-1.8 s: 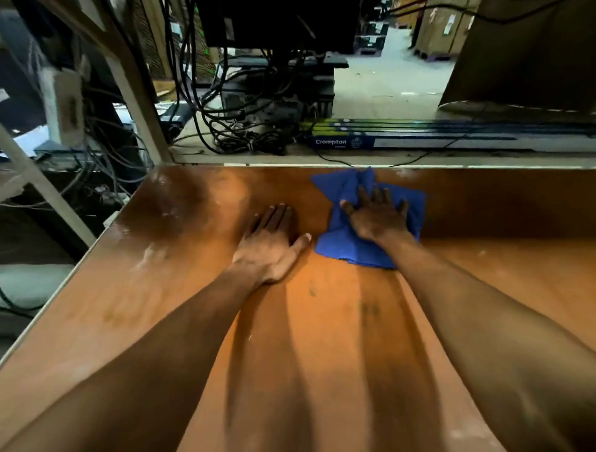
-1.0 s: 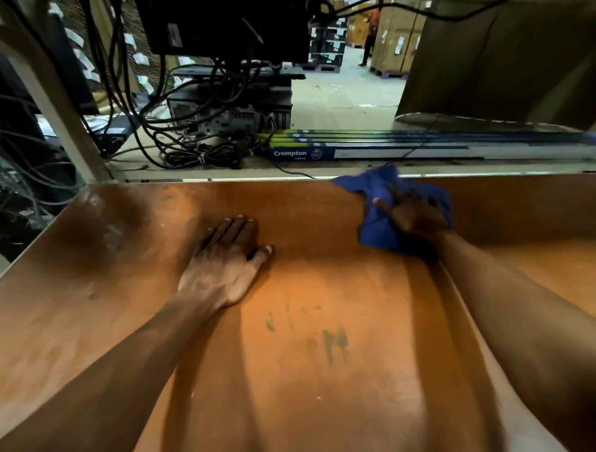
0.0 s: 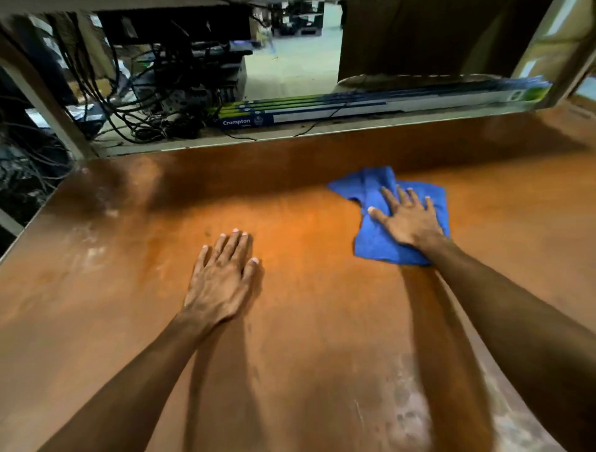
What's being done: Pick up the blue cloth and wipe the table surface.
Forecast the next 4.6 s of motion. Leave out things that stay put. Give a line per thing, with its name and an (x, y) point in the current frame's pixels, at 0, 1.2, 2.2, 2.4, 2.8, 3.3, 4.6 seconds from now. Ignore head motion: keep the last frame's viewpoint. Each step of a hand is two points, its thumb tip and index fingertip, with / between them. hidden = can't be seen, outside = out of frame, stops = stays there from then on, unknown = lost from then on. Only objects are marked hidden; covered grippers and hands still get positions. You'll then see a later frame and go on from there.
blue cloth: (396, 216) outside (548, 372) (543, 258) (482, 214) (399, 190) (444, 158)
left hand: (254, 261)/(245, 233) outside/(285, 413) (420, 357)/(380, 303) (419, 307)/(384, 269) (407, 270)/(373, 241) (384, 206)/(354, 187) (409, 172)/(383, 154)
right hand: (370, 211)/(385, 189) outside (530, 379)/(503, 314) (523, 249)/(518, 223) (464, 206)/(462, 185) (389, 182)/(381, 162) (436, 151)/(432, 134)

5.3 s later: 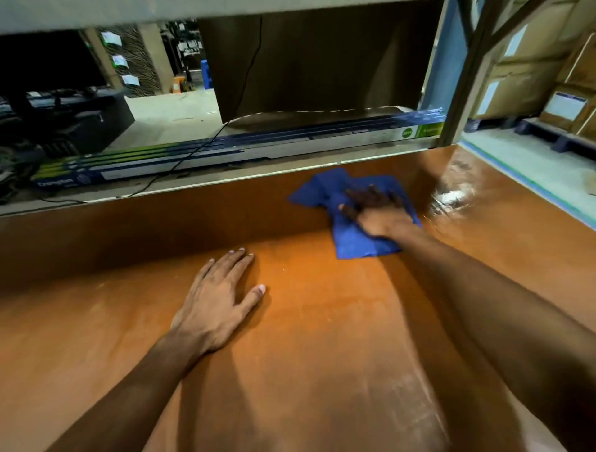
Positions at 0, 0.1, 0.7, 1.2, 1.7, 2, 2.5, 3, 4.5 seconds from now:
blue cloth: (361, 212) (393, 206) (369, 350) outside hidden outside (533, 366) (500, 237) outside
left hand: (263, 285)/(253, 250) (262, 284)/(252, 250) (260, 447)/(247, 361) outside outside outside (470, 388)/(428, 324) (434, 246)/(413, 218) outside/(546, 309)
right hand: (343, 208)/(347, 189) (371, 199)/(382, 182) (339, 349)/(341, 301) outside unknown

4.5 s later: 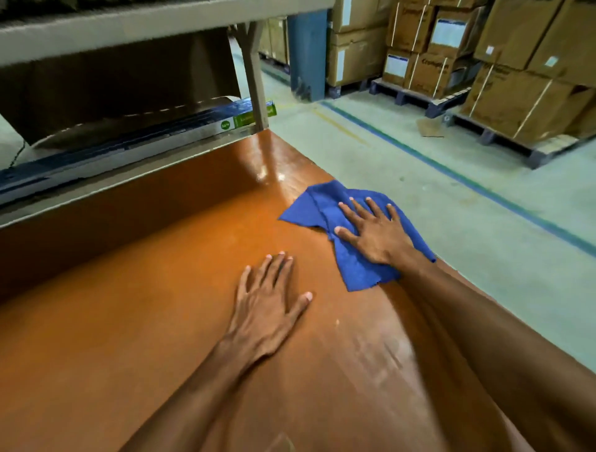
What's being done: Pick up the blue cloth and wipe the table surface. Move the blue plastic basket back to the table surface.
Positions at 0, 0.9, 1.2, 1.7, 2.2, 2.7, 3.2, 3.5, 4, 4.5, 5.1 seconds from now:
blue cloth: (359, 233) (522, 381) outside outside hidden outside outside outside outside stops
left hand: (309, 292)/(291, 256) outside/(403, 438) outside unknown
right hand: (338, 228)/(342, 203) (553, 418)/(550, 373) outside unknown

